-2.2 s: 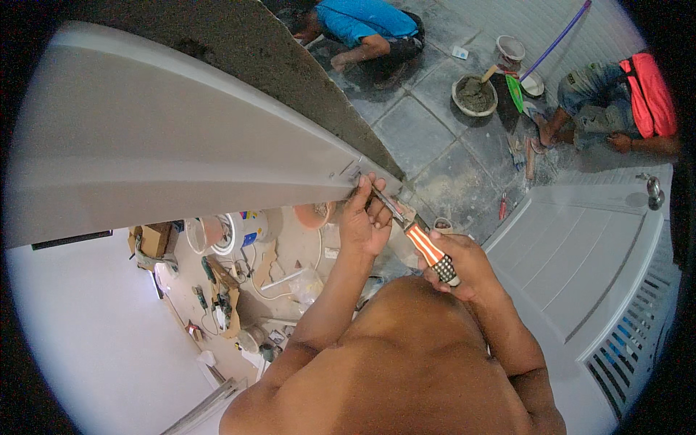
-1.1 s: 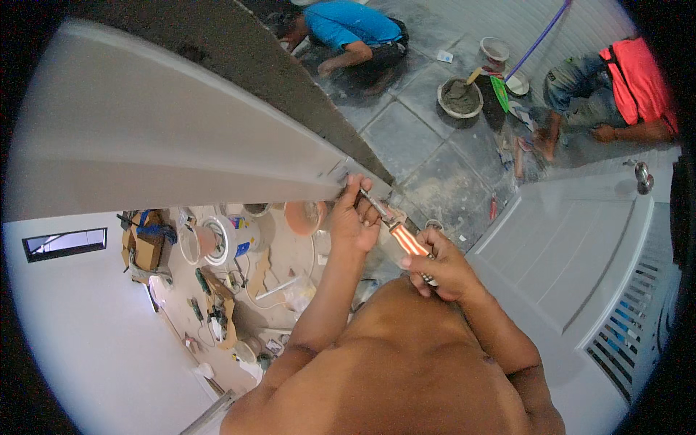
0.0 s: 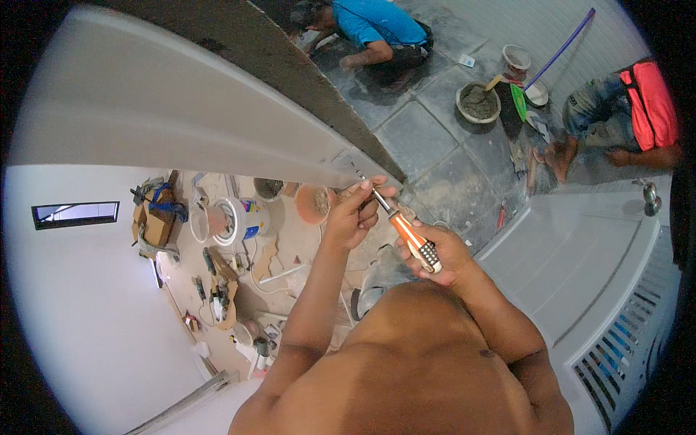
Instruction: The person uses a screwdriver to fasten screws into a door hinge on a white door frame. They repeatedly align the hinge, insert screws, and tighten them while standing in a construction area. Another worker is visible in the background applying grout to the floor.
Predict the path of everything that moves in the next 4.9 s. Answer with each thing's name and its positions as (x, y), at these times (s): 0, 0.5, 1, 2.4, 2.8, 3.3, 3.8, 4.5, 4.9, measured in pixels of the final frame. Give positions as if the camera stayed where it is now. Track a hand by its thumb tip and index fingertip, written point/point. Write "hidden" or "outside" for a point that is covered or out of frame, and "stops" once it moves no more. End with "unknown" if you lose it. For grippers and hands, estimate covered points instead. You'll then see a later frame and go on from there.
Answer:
right hand: (417, 220)/(402, 237) (419, 246)/(416, 230) (414, 241)/(410, 238) (418, 243)/(414, 227) (420, 243)/(412, 233) (416, 249)/(425, 233) (422, 253)/(432, 235) (432, 246)/(430, 237) (417, 250)/(431, 230)

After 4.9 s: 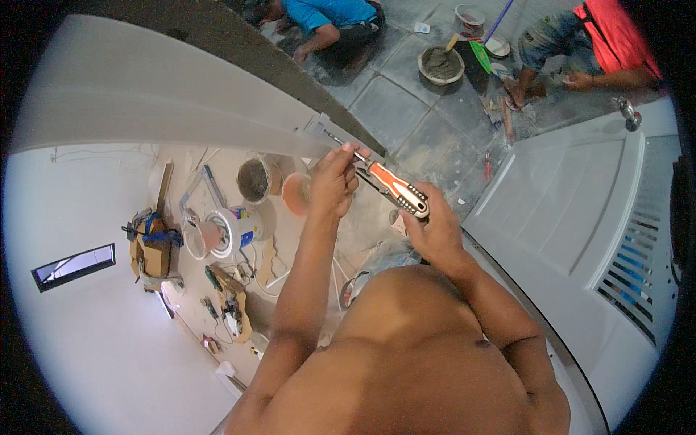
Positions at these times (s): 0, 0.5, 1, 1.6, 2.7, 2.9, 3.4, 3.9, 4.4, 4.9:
screwdriver with stars-and-stripes handle: (383, 176) (385, 176) (383, 173) (382, 171) (375, 178) (373, 170) (368, 170) (369, 171) (365, 172) (412, 194)
left hand: (347, 145)/(356, 147) (357, 145)/(367, 145) (350, 145)/(360, 146) (345, 142)/(356, 146) (333, 145)/(344, 145) (333, 147)/(336, 147) (335, 173)/(304, 132) (340, 177)/(302, 135) (343, 178)/(303, 135) (362, 237)/(360, 231)
right hand: (406, 204)/(415, 183) (409, 207)/(409, 210) (416, 191)/(415, 186) (403, 193)/(398, 188) (396, 193)/(395, 186) (383, 195)/(399, 173) (379, 199)/(390, 176) (378, 199)/(388, 171) (373, 186)/(373, 181) (418, 208)/(421, 203)

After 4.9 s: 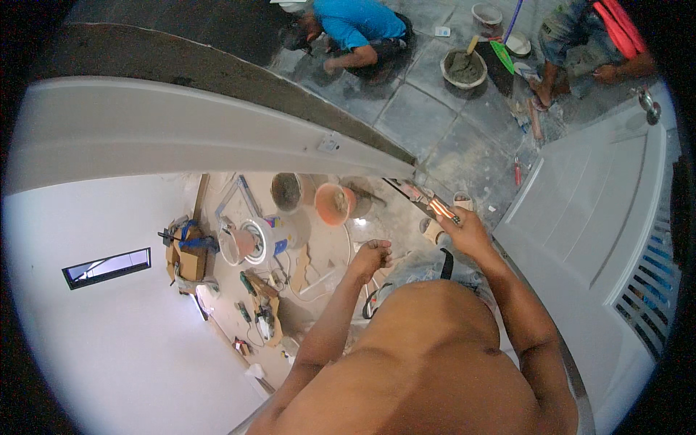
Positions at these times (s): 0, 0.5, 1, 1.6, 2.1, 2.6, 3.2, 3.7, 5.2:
screwdriver with stars-and-stripes handle: (433, 203) (416, 218) (406, 237) (411, 206) (404, 196) (398, 195) (391, 197) stops
small metal screw: hidden (367, 190) (355, 217) (360, 168) (350, 151) (344, 151) (331, 150) (327, 151) (336, 154)
left hand: (386, 246)/(385, 240) (355, 199)/(361, 195) (346, 218)/(351, 212) (348, 170)/(359, 165) (339, 155)/(351, 145) (336, 153)/(344, 147) (329, 156)/(337, 149) stops
right hand: (438, 218)/(443, 212) (425, 237)/(425, 222) (417, 254)/(417, 242) (419, 227)/(418, 221) (413, 213)/(412, 206) (407, 215)/(407, 207) (402, 215)/(400, 201) (402, 225)/(408, 204) (407, 217)/(406, 211)

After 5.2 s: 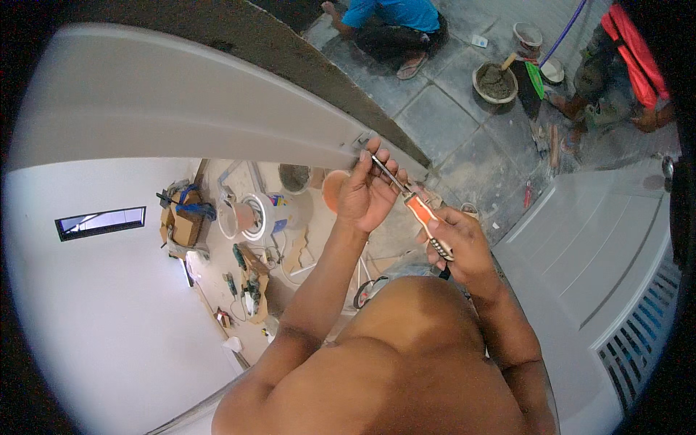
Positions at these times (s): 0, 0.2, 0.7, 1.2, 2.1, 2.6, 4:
left hand: (361, 154)/(372, 146) (362, 152)/(372, 143) (363, 152)/(373, 144) (364, 154)/(374, 145) (369, 151)/(382, 145) (379, 152)/(391, 147) (365, 148)/(381, 141)
right hand: (427, 230)/(426, 222) (426, 228)/(429, 217) (439, 223)/(438, 212) (433, 233)/(438, 218) (428, 224)/(434, 209) stops

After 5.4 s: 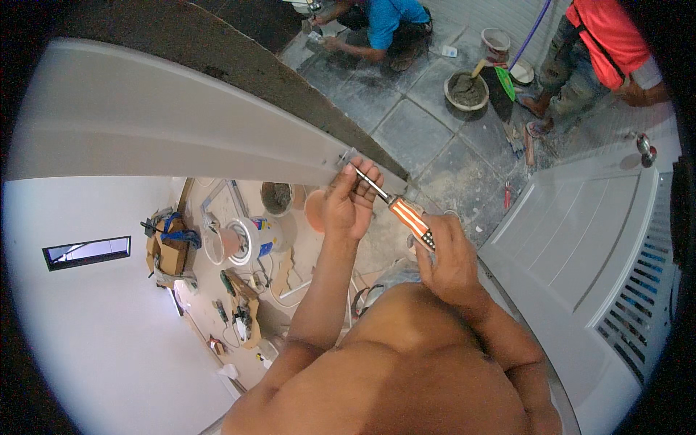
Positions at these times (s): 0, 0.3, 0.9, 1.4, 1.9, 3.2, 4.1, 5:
left hand: (346, 169)/(356, 161) (346, 167)/(357, 160) (350, 170)/(361, 161) (355, 174)/(369, 169) (359, 174)/(374, 173) (359, 171)/(367, 171) (353, 170)/(364, 170) (354, 176)/(302, 171)
right hand: (420, 233)/(428, 212) (418, 242)/(416, 225) (424, 236)/(424, 226) (418, 242)/(418, 238) (433, 227)/(424, 228) (415, 235)/(419, 216) (419, 227)/(417, 213) (408, 229)/(420, 204)

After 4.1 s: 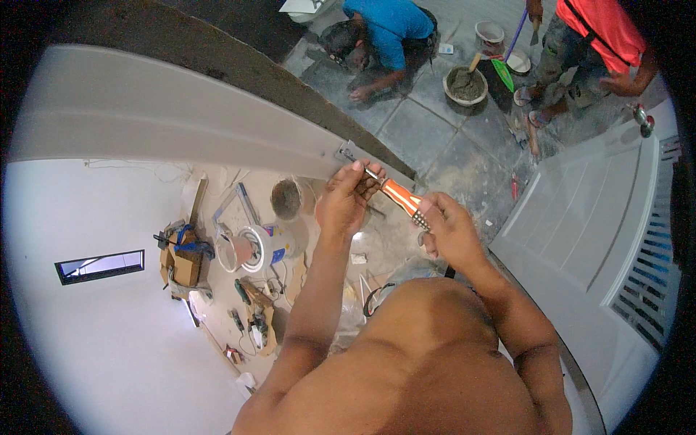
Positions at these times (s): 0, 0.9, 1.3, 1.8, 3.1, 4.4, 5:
left hand: (354, 164)/(365, 164) (356, 170)/(306, 169) (357, 160)/(308, 160) (360, 160)/(304, 160) (354, 157)/(302, 158) (349, 163)/(300, 159) (344, 158)/(311, 156)
right hand: (420, 213)/(419, 201) (411, 216)/(421, 191) (416, 212)/(424, 188) (417, 204)/(425, 190) (412, 205)/(417, 200) (410, 207)/(415, 192) (408, 204)/(413, 187)

